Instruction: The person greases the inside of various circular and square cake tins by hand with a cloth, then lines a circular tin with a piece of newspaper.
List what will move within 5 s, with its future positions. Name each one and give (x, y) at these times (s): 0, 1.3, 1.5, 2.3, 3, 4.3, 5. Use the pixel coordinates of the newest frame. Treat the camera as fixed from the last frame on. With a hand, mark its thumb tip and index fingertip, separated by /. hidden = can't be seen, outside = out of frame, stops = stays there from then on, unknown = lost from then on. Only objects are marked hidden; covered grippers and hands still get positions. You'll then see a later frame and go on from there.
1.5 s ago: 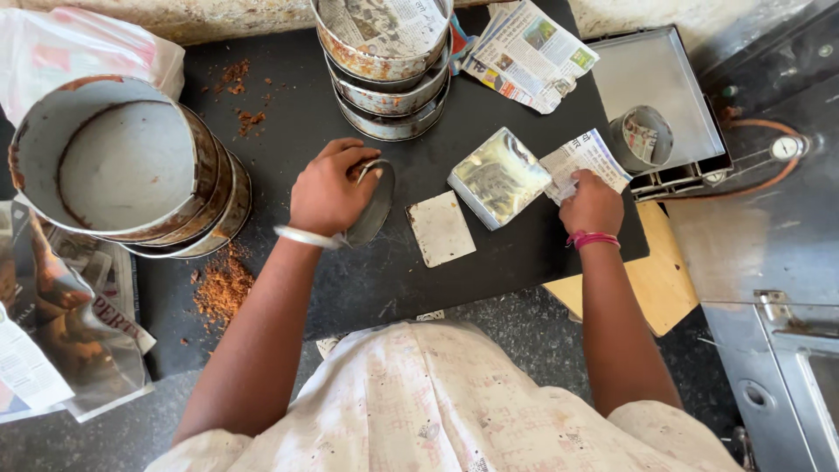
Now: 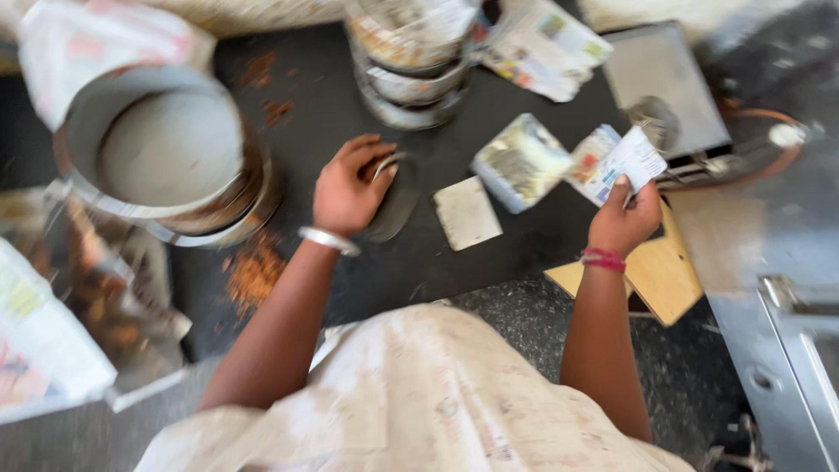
small round cake tin: (391, 197) (370, 248) (370, 252) (388, 254) (362, 48) stops
small newspaper piece: (628, 165) (381, 242) (382, 257) (396, 252) outside outside hidden
large stained round cake tin: (152, 144) (152, 144) (152, 144) (152, 144) (152, 144) (370, 219) (400, 203)
white square scraper: (467, 214) (467, 214) (467, 214) (467, 214) (467, 214) (468, 214) (443, 193)
left hand: (387, 173)/(387, 152) (367, 244)/(364, 224) (369, 244)/(364, 225) (358, 241)/(354, 224) (151, 254)/(160, 247) (375, 189)/(361, 146) (437, 150)/(423, 134)
right hand: (621, 178)/(625, 167) (397, 271)/(387, 242) (409, 273)/(384, 234) (446, 236)/(445, 244) (421, 197)/(410, 202) (467, 233)/(497, 180) (459, 200)/(459, 186)

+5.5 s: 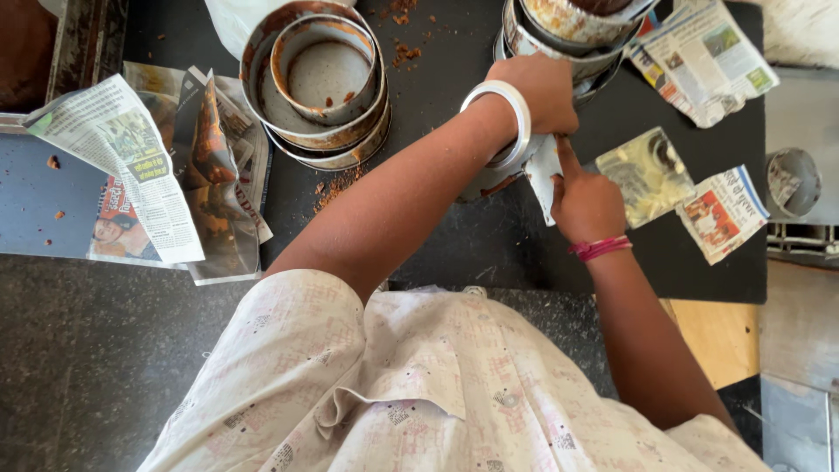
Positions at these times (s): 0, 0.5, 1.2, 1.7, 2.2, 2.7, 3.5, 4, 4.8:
large stained round cake tin: (499, 170) (521, 143) (496, 170) (502, 163) (503, 164) (505, 170) (508, 146) (511, 156) (505, 142)
white square scraper: (544, 178) (513, 196) (529, 181) (533, 172) (525, 183) (525, 190) (496, 208) (517, 199) (472, 205)
left hand: (560, 119)/(553, 92) (563, 120)/(552, 92) (558, 119)/(552, 91) (563, 115)/(552, 89) (563, 115)/(550, 93) (576, 121)/(558, 86) (558, 128)/(549, 106) (561, 132)/(546, 113) (549, 128)/(545, 98)
right hand: (551, 182)/(557, 130) (524, 191)/(529, 146) (539, 181)/(546, 133) (540, 188)/(546, 178) (545, 182)/(533, 136) (531, 180)/(541, 149) (514, 189)/(520, 172) (524, 188)/(533, 148) (476, 179)/(480, 158)

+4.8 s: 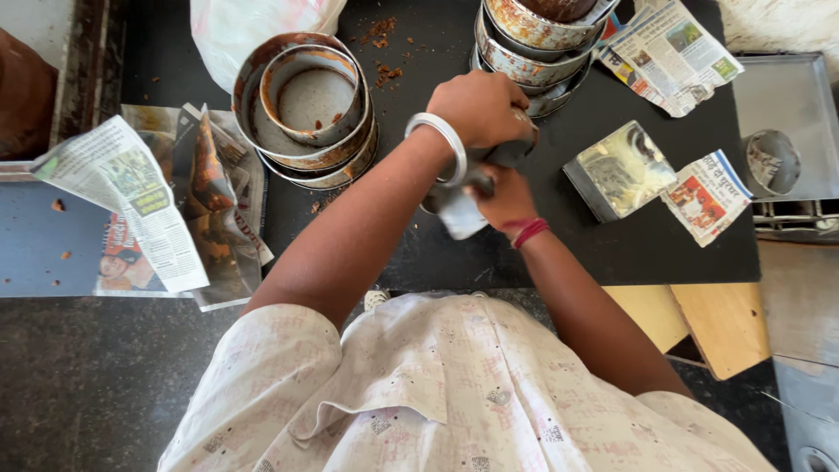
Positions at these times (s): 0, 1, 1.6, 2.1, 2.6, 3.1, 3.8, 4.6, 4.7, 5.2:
large stained round cake tin: (488, 152) (479, 161) (501, 170) (506, 177) (509, 180) (514, 177) (496, 172) (523, 177) (523, 173) (546, 181)
white square scraper: (461, 214) (456, 213) (482, 238) (509, 224) (507, 235) (482, 253) (467, 253) (510, 248) (531, 234) (517, 258)
left hand: (527, 135)/(522, 108) (501, 152)/(509, 113) (472, 194)/(455, 118) (535, 170)/(547, 126) (539, 171)/(550, 131) (538, 177)/(549, 134) (454, 190)/(492, 134) (488, 207)/(521, 149) (493, 205)/(526, 142) (517, 212)/(553, 152)
right hand: (465, 189)/(467, 169) (439, 201)/(443, 183) (480, 209)/(492, 177) (507, 210)/(516, 210) (515, 220)/(525, 217) (481, 218)/(488, 200) (464, 222)/(484, 189) (503, 218)/(514, 205) (533, 215)/(552, 199) (524, 233)/(545, 208)

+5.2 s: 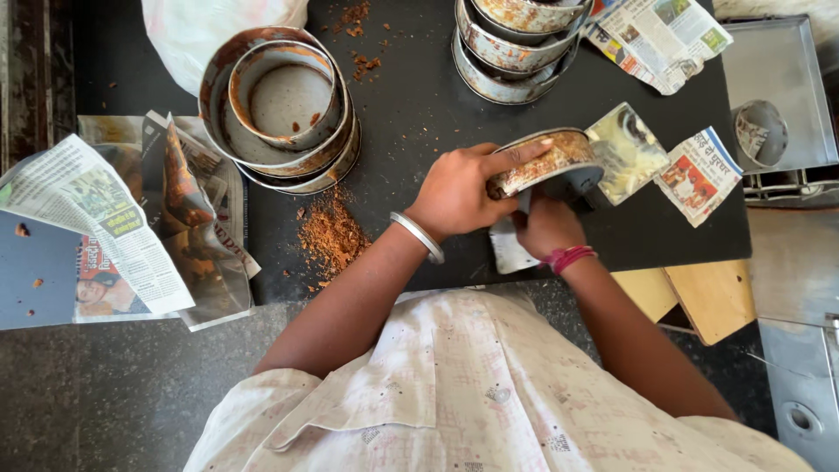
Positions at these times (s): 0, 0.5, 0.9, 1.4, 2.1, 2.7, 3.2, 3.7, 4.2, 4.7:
large stained round cake tin: (543, 169) (538, 165) (526, 166) (508, 159) (510, 152) (524, 160) (531, 168) (542, 168) (467, 151) (468, 167)
white square scraper: (511, 244) (510, 240) (487, 238) (493, 232) (499, 203) (486, 233) (516, 228) (492, 244) (505, 215) (525, 212)
left hand: (513, 202)/(550, 139) (505, 200)/(543, 135) (481, 205)/(516, 138) (489, 205)/(463, 142) (477, 147)/(507, 85) (485, 194)/(518, 130) (499, 197)/(533, 140) (512, 198)/(546, 138) (431, 144)/(412, 108) (421, 147)/(411, 138)
right hand: (517, 219)/(537, 191) (512, 208)/(526, 194) (486, 208)/(493, 177) (489, 200)/(500, 169) (518, 181)/(520, 172) (486, 206)/(497, 180) (514, 223)/(528, 194) (503, 218)/(512, 194) (501, 207)/(527, 189) (506, 208)/(544, 190)

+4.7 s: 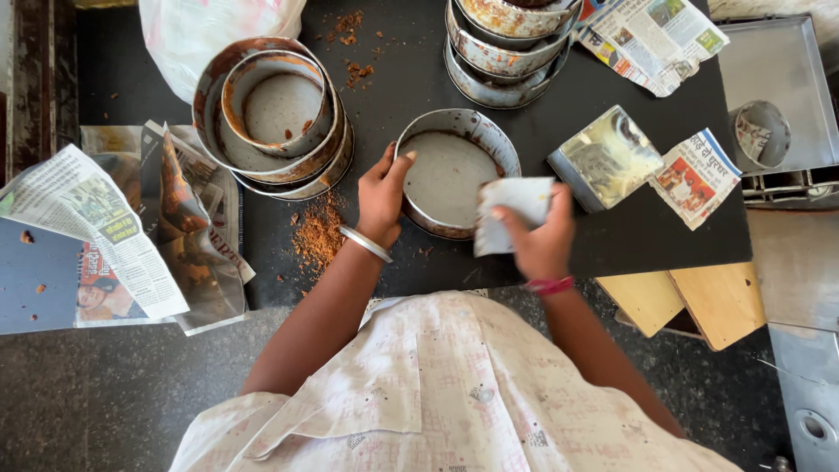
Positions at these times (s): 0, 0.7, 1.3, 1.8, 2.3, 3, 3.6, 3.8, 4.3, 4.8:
large stained round cake tin: (456, 172) (444, 155) (437, 134) (432, 141) (418, 138) (423, 169) (398, 105) (396, 154) (243, 130) (179, 129)
white square scraper: (513, 214) (525, 194) (534, 158) (558, 184) (519, 209) (542, 195) (540, 190) (491, 185) (573, 234) (499, 191)
left hand: (409, 154)/(401, 146) (397, 166)/(401, 166) (384, 161)/(396, 162) (387, 181)/(387, 152) (377, 177)/(340, 128) (431, 225)/(428, 182) (407, 191)/(402, 135) (413, 193)/(419, 154) (211, 173)/(186, 155) (136, 178)/(114, 162)
right hand: (494, 210)/(530, 192) (515, 187)/(549, 162) (523, 153)/(553, 133) (550, 180)/(572, 157) (514, 203)/(530, 182) (547, 187)/(561, 170) (541, 199)/(562, 179) (503, 193)/(519, 178) (575, 225)/(595, 214) (506, 191)/(536, 176)

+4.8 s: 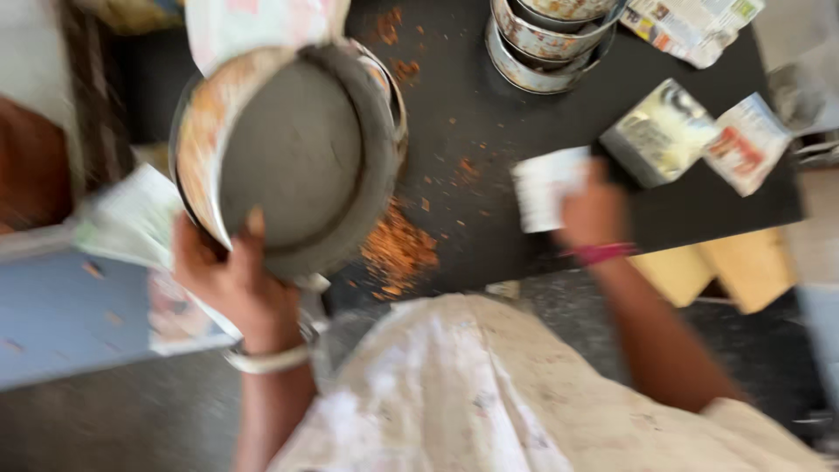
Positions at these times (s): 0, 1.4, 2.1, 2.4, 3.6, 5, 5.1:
large stained round cake tin: (288, 160) (256, 191) (272, 205) (345, 151) (382, 155) (507, 187) (505, 185)
white square scraper: (551, 189) (470, 99) (624, 211) (487, 221) (486, 251) (590, 212) (590, 212)
left hand: (255, 213)/(230, 199) (217, 238)/(194, 219) (238, 251)/(217, 236) (301, 198)/(275, 164) (343, 195)/(311, 158) (461, 210)/(445, 174) (457, 204)/(444, 169)
right hand: (559, 188)/(587, 170) (474, 105)/(486, 81) (618, 206)/(639, 204) (494, 220)/(510, 204) (487, 245)/(501, 229) (675, 167)/(667, 161) (681, 163)/(666, 160)

